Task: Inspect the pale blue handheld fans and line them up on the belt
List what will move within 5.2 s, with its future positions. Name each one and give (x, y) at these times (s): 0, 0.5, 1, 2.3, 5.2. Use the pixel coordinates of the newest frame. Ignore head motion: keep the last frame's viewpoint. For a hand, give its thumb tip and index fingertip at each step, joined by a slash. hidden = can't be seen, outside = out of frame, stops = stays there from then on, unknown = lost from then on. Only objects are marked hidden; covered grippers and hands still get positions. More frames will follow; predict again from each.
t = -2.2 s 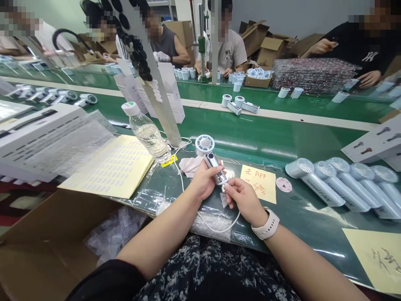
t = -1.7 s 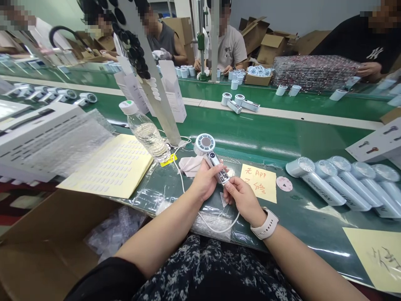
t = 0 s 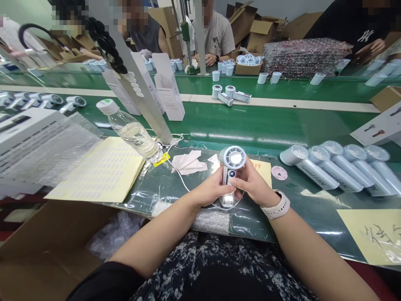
pale blue handheld fan: (231, 174) (245, 166) (258, 167) (255, 164) (276, 162)
left hand: (241, 188)/(237, 174) (235, 179)/(241, 162) (234, 181)/(239, 162) (243, 198)/(234, 170) unknown
right hand: (230, 180)/(233, 149) (266, 155)/(257, 153) (287, 148)/(257, 137) (272, 149)/(261, 150) (254, 168)/(258, 168)

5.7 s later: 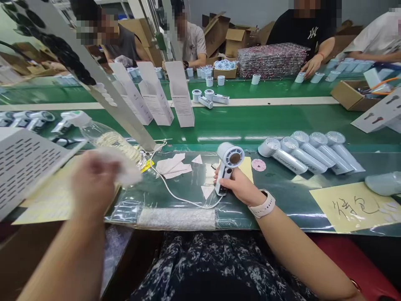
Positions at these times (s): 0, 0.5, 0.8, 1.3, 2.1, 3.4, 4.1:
pale blue handheld fan: (226, 166) (221, 168) (221, 166) (214, 167) (203, 178) (215, 177) (204, 73)
bubble wrap bag: (120, 166) (181, 168) (181, 167) (181, 168) (158, 168) (215, 177) (203, 74)
left hand: (145, 163)/(143, 167) (207, 177)/(208, 180) (210, 181)/(215, 184) (206, 179)/(212, 175) (188, 165)/(191, 158) (204, 195)/(220, 198) (198, 172)/(201, 168)
right hand: (216, 180)/(218, 172) (215, 180)/(217, 167) (218, 177)/(217, 168) (220, 172)/(217, 164) (212, 191)/(204, 176) (205, 175)/(202, 166) (215, 86)/(207, 74)

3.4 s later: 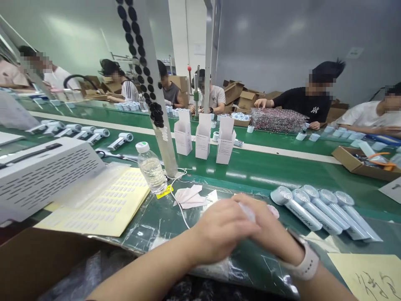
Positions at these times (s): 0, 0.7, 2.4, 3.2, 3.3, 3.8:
pale blue handheld fan: (247, 214) (236, 128) hidden (236, 186) (236, 183) (258, 123)
bubble wrap bag: (247, 214) (235, 129) hidden (236, 186) (236, 183) (257, 123)
white open-top product box: (226, 140) (226, 140) hidden (240, 141) stops
left hand: (242, 228)/(256, 234) (217, 206)/(221, 202) stops
right hand: (234, 211)/(232, 201) (243, 138)/(238, 130) unknown

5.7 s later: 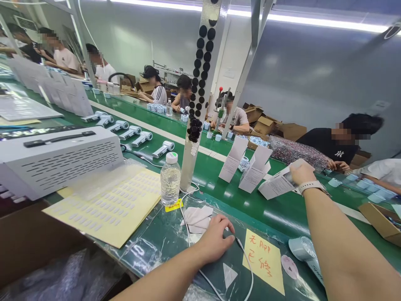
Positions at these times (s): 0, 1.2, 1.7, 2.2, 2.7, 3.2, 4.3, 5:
pale blue handheld fan: (310, 258) (317, 262) (315, 260) (314, 276) outside outside outside (262, 271)
bubble wrap bag: hidden hidden hidden (173, 179) (235, 221) (233, 220) (228, 222) (217, 219)
white open-top product box: (281, 181) (344, 202) stops
left hand: (231, 242)/(234, 237) (171, 192)/(169, 197) unknown
right hand: (287, 169)/(292, 166) (310, 266)/(311, 250) (312, 274)/(312, 261) (303, 283)/(286, 271) outside/(293, 300) outside/(297, 297) outside/(268, 279) (254, 289)/(254, 267)

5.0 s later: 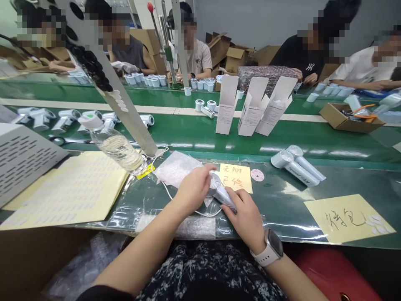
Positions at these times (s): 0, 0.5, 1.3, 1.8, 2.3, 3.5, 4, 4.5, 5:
pale blue handheld fan: (219, 191) (221, 201) (247, 206) (247, 240) (237, 176) (250, 102) (249, 101) hidden hidden
bubble wrap bag: (179, 170) (184, 168) (212, 165) (247, 240) (220, 175) (250, 102) (249, 101) hidden hidden
white open-top product box: (227, 105) (227, 105) (227, 105) (227, 105) (227, 105) (227, 105) (229, 110) (236, 113) (237, 114)
left hand: (209, 178)/(216, 172) (217, 183)/(229, 175) (231, 195)/(250, 188) (240, 218)/(267, 223) (229, 193)/(239, 196) (216, 184)/(220, 175) (213, 183)/(217, 175) stops
right hand: (224, 204)/(224, 190) (224, 207)/(221, 195) (270, 227)/(238, 192) unknown

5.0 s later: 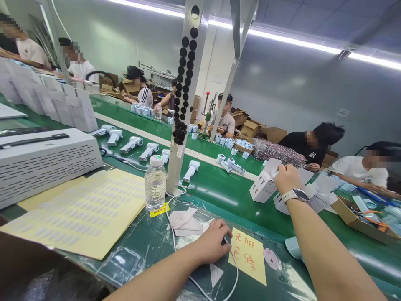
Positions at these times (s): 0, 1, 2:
white open-top product box: (264, 183) hidden (274, 187)

